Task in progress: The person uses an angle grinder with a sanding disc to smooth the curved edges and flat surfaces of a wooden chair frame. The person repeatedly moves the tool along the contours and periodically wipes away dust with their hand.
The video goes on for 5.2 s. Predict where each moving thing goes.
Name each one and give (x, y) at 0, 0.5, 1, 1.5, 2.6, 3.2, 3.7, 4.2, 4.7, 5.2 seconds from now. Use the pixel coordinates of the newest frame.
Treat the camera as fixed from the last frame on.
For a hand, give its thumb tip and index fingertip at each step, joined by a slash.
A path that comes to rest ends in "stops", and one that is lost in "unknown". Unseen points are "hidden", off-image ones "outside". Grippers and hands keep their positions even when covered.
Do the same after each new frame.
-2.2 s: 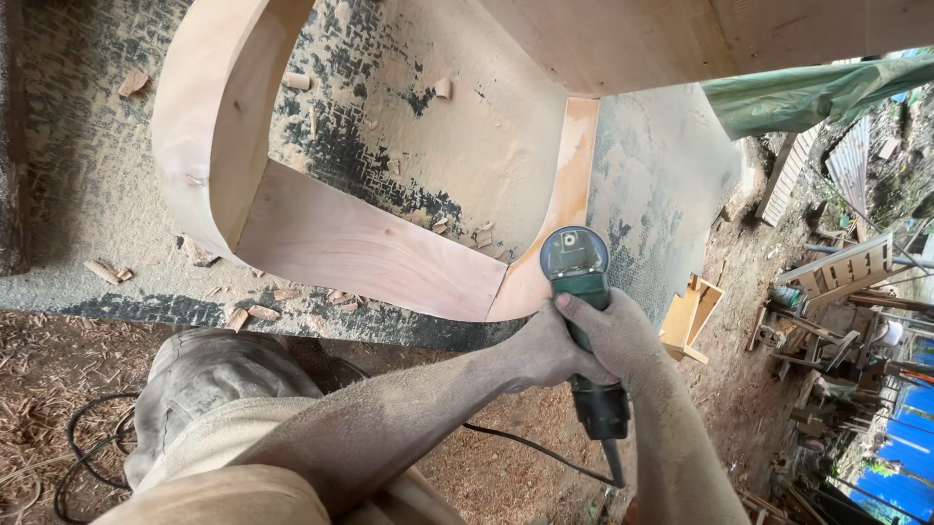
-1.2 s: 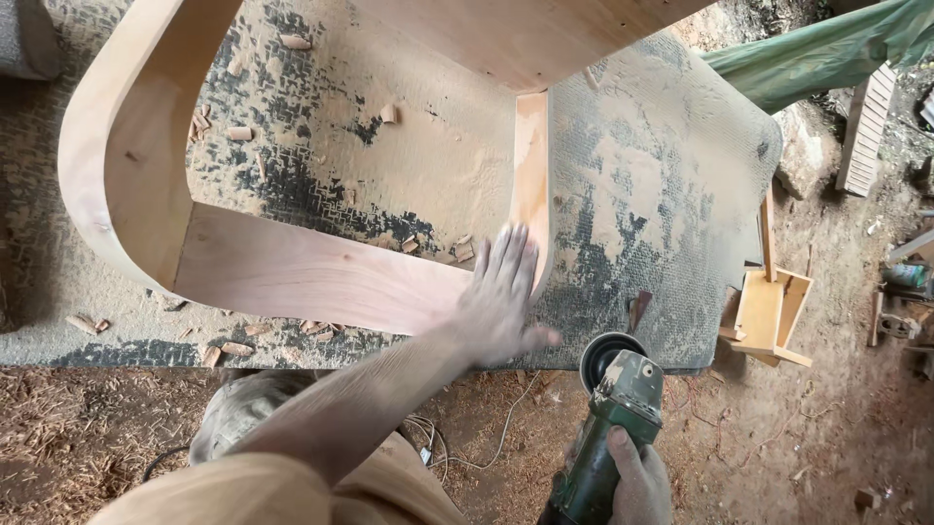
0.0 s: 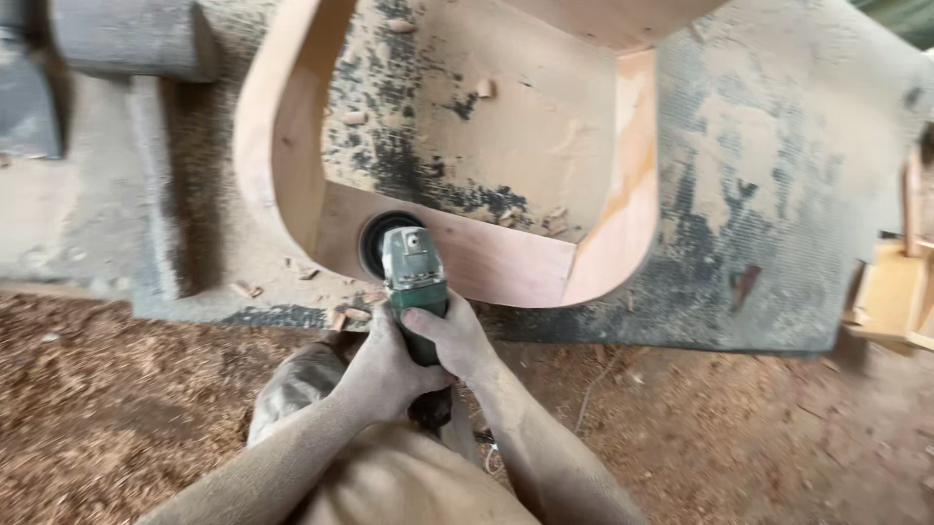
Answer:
green angle grinder with sanding disc: (419, 309) (596, 364) (699, 366) (476, 336) (705, 362) (444, 338) (617, 388) (695, 377) (464, 339) (571, 382)
left hand: (456, 379)/(411, 311) (621, 429)/(631, 369) (699, 441)/(725, 390) (495, 403)/(441, 322) (707, 444)/(733, 375) (479, 402)/(422, 339) (644, 458)/(648, 386) (693, 456)/(711, 388) (493, 408)/(436, 336) (605, 452)/(589, 378)
right hand: (411, 318)/(409, 297) (570, 348)/(580, 347) (672, 344)/(682, 344) (470, 339)/(463, 319) (681, 343)/(690, 333) (436, 342)/(433, 322) (588, 372)/(606, 370) (670, 356)/(676, 352) (458, 346)/(450, 323) (550, 371)/(562, 362)

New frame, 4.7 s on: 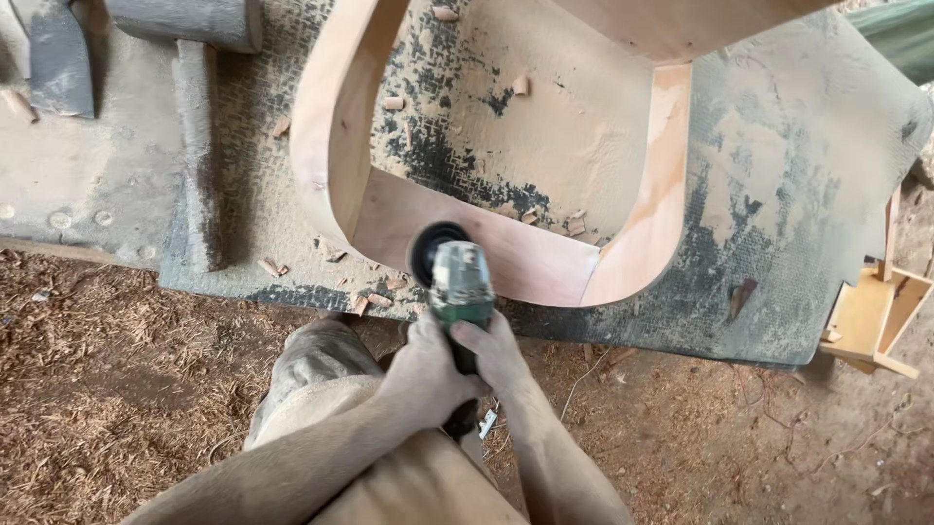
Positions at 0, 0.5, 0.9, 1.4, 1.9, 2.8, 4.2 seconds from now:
green angle grinder with sanding disc: (461, 324) (563, 370) (697, 374) (594, 377) (615, 306) (463, 359) (486, 330)
left hand: (486, 391)/(434, 319) (591, 437)/(579, 367) (711, 449)/(736, 403) (613, 449)/(592, 354) (631, 384)/(628, 310) (483, 428)/(444, 353) (502, 395)/(481, 322)
right hand: (455, 330)/(448, 308) (543, 359)/(554, 352) (665, 356)/(675, 356) (577, 372)/(584, 353) (597, 303)/(612, 303) (452, 368)/(448, 342) (477, 325)/(481, 309)

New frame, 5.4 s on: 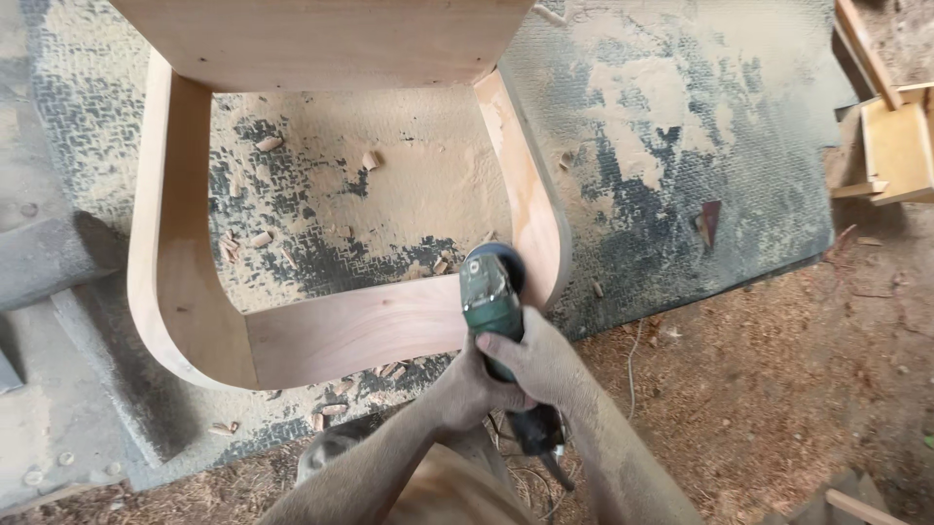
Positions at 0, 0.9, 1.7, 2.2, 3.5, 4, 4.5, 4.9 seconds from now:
green angle grinder with sanding disc: (502, 338) (460, 345) (460, 354) (372, 370) (622, 331) (622, 254) (630, 349) (623, 343)
left hand: (536, 404)/(521, 329) (496, 409)/(465, 331) (488, 419)/(454, 355) (424, 419)/(361, 385) (659, 389)/(611, 320) (641, 295)/(605, 215) (660, 412)/(664, 356) (648, 407)/(661, 352)
right hand: (487, 341)/(498, 331) (449, 354)/(451, 330) (447, 353)/(450, 336) (374, 367)/(357, 359) (601, 333)/(607, 317) (606, 243)/(620, 252) (614, 350)/(616, 339) (612, 348)/(612, 330)

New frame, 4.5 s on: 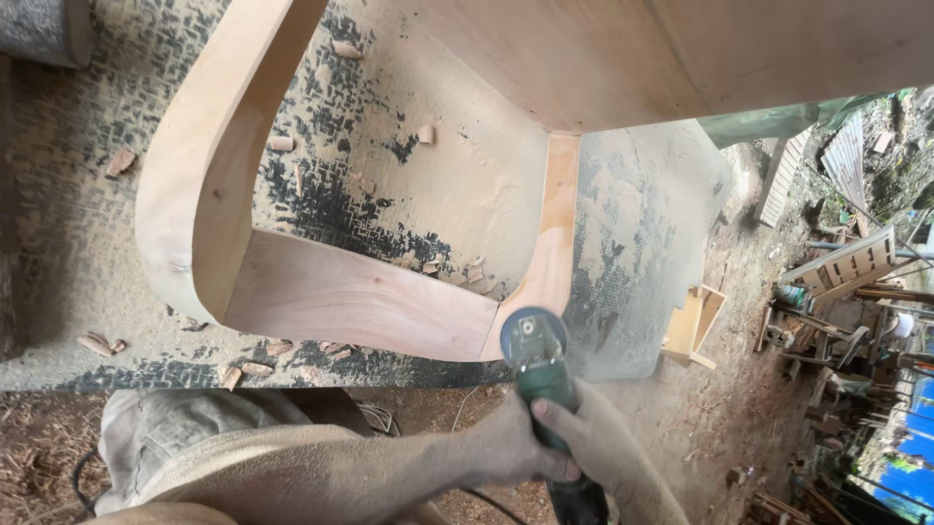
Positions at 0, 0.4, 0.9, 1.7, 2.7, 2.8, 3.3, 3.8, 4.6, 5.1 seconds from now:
green angle grinder with sanding disc: (550, 408) (550, 401) (564, 322) (466, 497) (513, 409) (517, 408) (542, 398) (550, 397) (545, 410) (525, 420)
left hand: (570, 475)/(576, 423) (569, 468)/(585, 420) (587, 369)/(588, 336) (549, 324)/(533, 237) (522, 347)/(490, 264) (526, 331)/(485, 247) (438, 376)/(436, 290) (447, 373)/(447, 282) (328, 356)/(334, 273) (447, 368)/(457, 279)
right hand: (537, 405)/(532, 394) (537, 402)/(534, 384) (547, 305)/(540, 314) (467, 502)/(457, 496) (523, 413)/(498, 399) (526, 410)/(501, 396) (552, 398)/(534, 375) (557, 397)/(542, 372) (551, 414)/(531, 391) (524, 425)/(516, 401)

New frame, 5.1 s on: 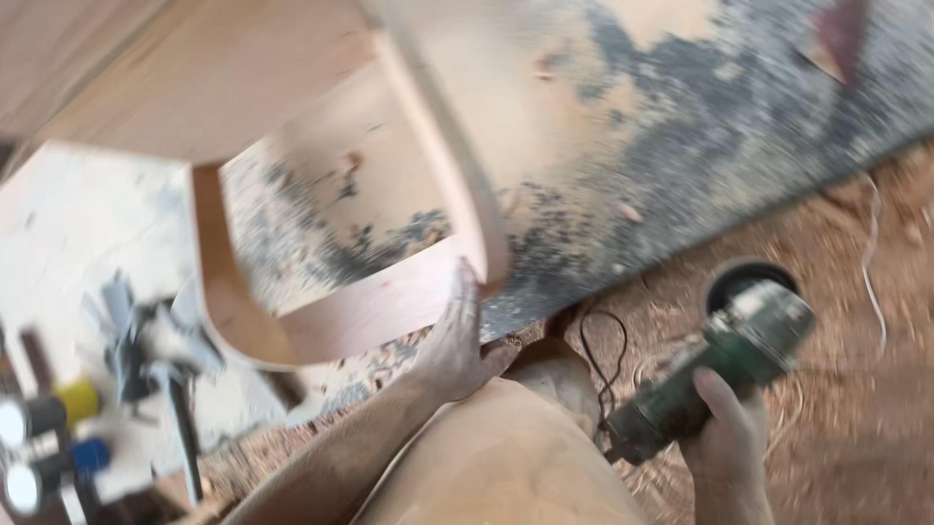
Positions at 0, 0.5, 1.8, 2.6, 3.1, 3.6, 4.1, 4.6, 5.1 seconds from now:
green angle grinder with sanding disc: (719, 367) (586, 405) (354, 456) (363, 391) (307, 399) (240, 432) (161, 450) (345, 393) (249, 430)
left hand: (510, 352)/(461, 268) (240, 379)/(241, 327) (272, 486)/(282, 424) (342, 474)/(369, 371) (308, 464)/(293, 396) (247, 496)/(227, 425) (205, 509)/(187, 432) (325, 465)/(335, 376) (248, 499)/(233, 419)
right hand: (702, 379)/(701, 340) (573, 412)/(594, 363) (342, 450)/(360, 418) (356, 393)/(380, 374) (301, 388)/(313, 378) (242, 408)/(251, 407) (132, 471)/(155, 431) (339, 388)/(352, 373) (251, 409)/(256, 408)

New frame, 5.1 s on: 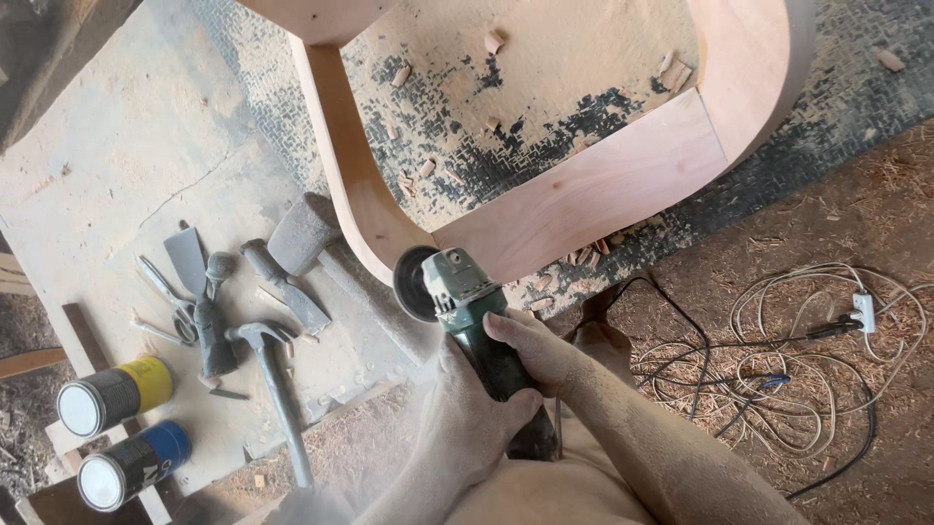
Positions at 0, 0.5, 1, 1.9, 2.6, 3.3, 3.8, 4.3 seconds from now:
green angle grinder with sanding disc: (486, 338) (429, 348) (523, 311) (570, 375) (498, 311) (528, 303) (600, 263) (511, 311)
left hand: (531, 399)/(466, 329) (504, 393)/(430, 338) (570, 370)/(495, 308) (597, 431)/(539, 382) (547, 388)/(452, 307) (562, 371)/(509, 294) (617, 335)/(589, 254) (552, 370)/(482, 316)
right hand: (488, 314)/(460, 325) (429, 343)/(406, 334) (531, 271)/(510, 291) (566, 326)/(550, 350) (510, 281)/(475, 290) (519, 281)/(511, 286) (581, 258)/(601, 251) (514, 287)/(492, 296)

